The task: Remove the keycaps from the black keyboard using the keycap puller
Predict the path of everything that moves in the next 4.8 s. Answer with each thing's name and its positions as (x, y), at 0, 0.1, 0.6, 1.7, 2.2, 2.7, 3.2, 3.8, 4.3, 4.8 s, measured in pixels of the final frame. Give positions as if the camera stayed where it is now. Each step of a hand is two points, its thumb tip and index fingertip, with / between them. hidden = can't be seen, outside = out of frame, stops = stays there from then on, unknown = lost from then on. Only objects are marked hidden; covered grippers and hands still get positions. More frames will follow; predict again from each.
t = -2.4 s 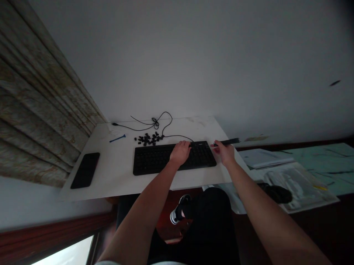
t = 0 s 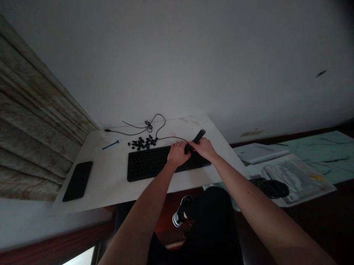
black-handled keycap puller: (197, 138) (196, 138) (192, 138) (193, 136) (193, 138) (193, 137) (191, 139) (191, 140) (194, 132) (219, 134)
right hand: (189, 143)/(190, 147) (188, 143)/(190, 147) (185, 144)/(186, 145) (186, 143)/(187, 145) (186, 144)/(188, 146) (186, 144)/(187, 147) (186, 145)/(187, 147) (186, 145)/(186, 147) (186, 137)/(188, 141) (205, 135)/(207, 138)

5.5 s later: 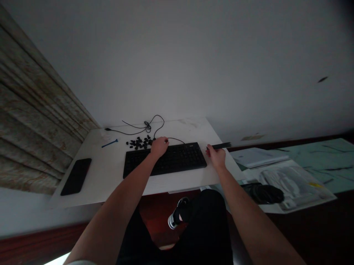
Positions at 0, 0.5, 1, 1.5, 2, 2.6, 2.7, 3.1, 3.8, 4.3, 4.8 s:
black-handled keycap puller: (218, 146) (219, 146) (220, 146) (200, 140) (194, 139) (194, 138) (194, 138) (193, 137) (193, 139) (195, 133) (206, 132)
black keycap: (166, 141) (161, 142) (155, 143) stops
left hand: (168, 143)/(168, 141) (166, 144)/(167, 140) (187, 151)/(187, 148) (189, 153)/(188, 147) (186, 150)/(186, 150) stops
right hand: (208, 145)/(207, 150) (207, 145)/(207, 150) (208, 144)/(209, 148) (192, 142)/(193, 146) (188, 144)/(189, 148) (186, 145)/(187, 145) (185, 145)/(187, 145) (187, 143)/(187, 146) (187, 143)/(188, 147) (187, 137)/(187, 140) (195, 136)/(196, 138)

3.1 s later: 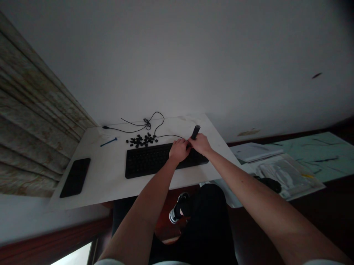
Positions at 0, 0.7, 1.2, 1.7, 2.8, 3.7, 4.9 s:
black-handled keycap puller: (195, 134) (194, 136) (197, 130) (209, 129) (195, 132) hidden (220, 143)
left hand: (190, 148)/(188, 146) (191, 147)/(189, 144) (190, 148)/(189, 146) (190, 148)/(189, 146) (191, 148)/(189, 147) (187, 142)/(187, 141) (193, 148)/(196, 145)
right hand: (189, 140)/(189, 143) (188, 140)/(190, 143) (189, 134)/(190, 136) (197, 133)/(198, 135) (188, 135)/(190, 138) unknown

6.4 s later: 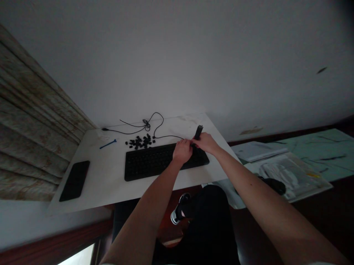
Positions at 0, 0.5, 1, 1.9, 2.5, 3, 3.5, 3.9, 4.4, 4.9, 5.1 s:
black-handled keycap puller: (197, 135) (198, 136) (196, 137) (223, 144) (221, 144) (222, 144) (222, 143) (220, 140) (204, 133) stops
black keycap: hidden hidden hidden (192, 143) (157, 137) hidden hidden hidden hidden hidden hidden
left hand: (190, 147)/(191, 145) (194, 148)/(192, 145) (194, 147)/(191, 146) (192, 144)/(192, 142) (158, 139)/(158, 138) (159, 141)/(159, 138) (195, 148)/(195, 143) (197, 149)/(195, 142) (196, 148)/(194, 145) (194, 145)/(193, 145) (194, 144)/(193, 145)
right hand: (192, 141)/(193, 144) (192, 142)/(193, 145) (191, 143)/(193, 146) (211, 141)/(210, 146) (210, 142)/(210, 147) (210, 142)/(209, 146) (210, 142)/(210, 146) (208, 139)/(209, 142) (196, 139)/(199, 143) (194, 139)/(197, 140) (194, 140)/(199, 143)

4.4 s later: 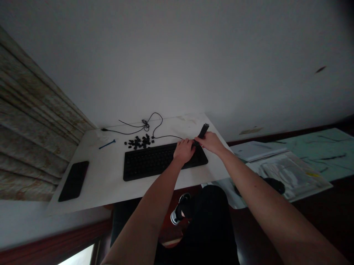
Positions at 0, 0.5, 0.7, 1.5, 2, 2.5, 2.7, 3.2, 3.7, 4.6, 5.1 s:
black-handled keycap puller: (202, 133) (202, 133) (200, 133) (203, 134) (201, 133) (201, 133) (202, 134) (201, 135) (205, 119) (221, 144) (220, 144)
black keycap: hidden hidden hidden hidden hidden hidden hidden hidden hidden (192, 150) (143, 138)
left hand: (194, 148)/(193, 145) (193, 145)/(192, 145) (193, 144)/(192, 145) (194, 147)/(193, 146) (193, 146)/(193, 145) (193, 145)/(192, 145) (193, 146)/(193, 145) (197, 147)/(195, 144) (195, 146)/(194, 145) (193, 153)/(192, 150) (145, 139)/(143, 134)
right hand: (195, 139)/(198, 143) (193, 139)/(196, 140) (193, 140)/(198, 143) (192, 141)/(196, 140) (194, 140)/(196, 144) (194, 139)/(196, 142) (193, 140)/(194, 141) (194, 141)/(193, 143) (194, 126)/(195, 127) (210, 143)/(209, 148) (209, 143)/(209, 147)

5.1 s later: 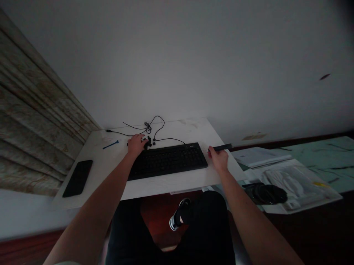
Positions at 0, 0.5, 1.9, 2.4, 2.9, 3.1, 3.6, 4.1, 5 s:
black-handled keycap puller: (220, 148) (220, 148) (206, 137) (204, 136) (203, 136) (205, 137) (203, 139) (206, 118) (221, 149)
left hand: (147, 140)/(144, 136) (192, 151)/(194, 146) (196, 148)/(196, 148) (197, 150)/(196, 148) (198, 150)/(197, 148) (199, 150)/(198, 148) (200, 149)/(197, 148) (199, 150)/(197, 148) (194, 142)/(195, 141)
right hand: (209, 147)/(209, 151) (209, 147)/(209, 152) (199, 143)/(202, 148) (198, 143)/(200, 145) (196, 143)/(198, 145) (198, 144)/(200, 148) (197, 144)/(199, 148) (197, 128)/(200, 131) (208, 146)/(208, 151)

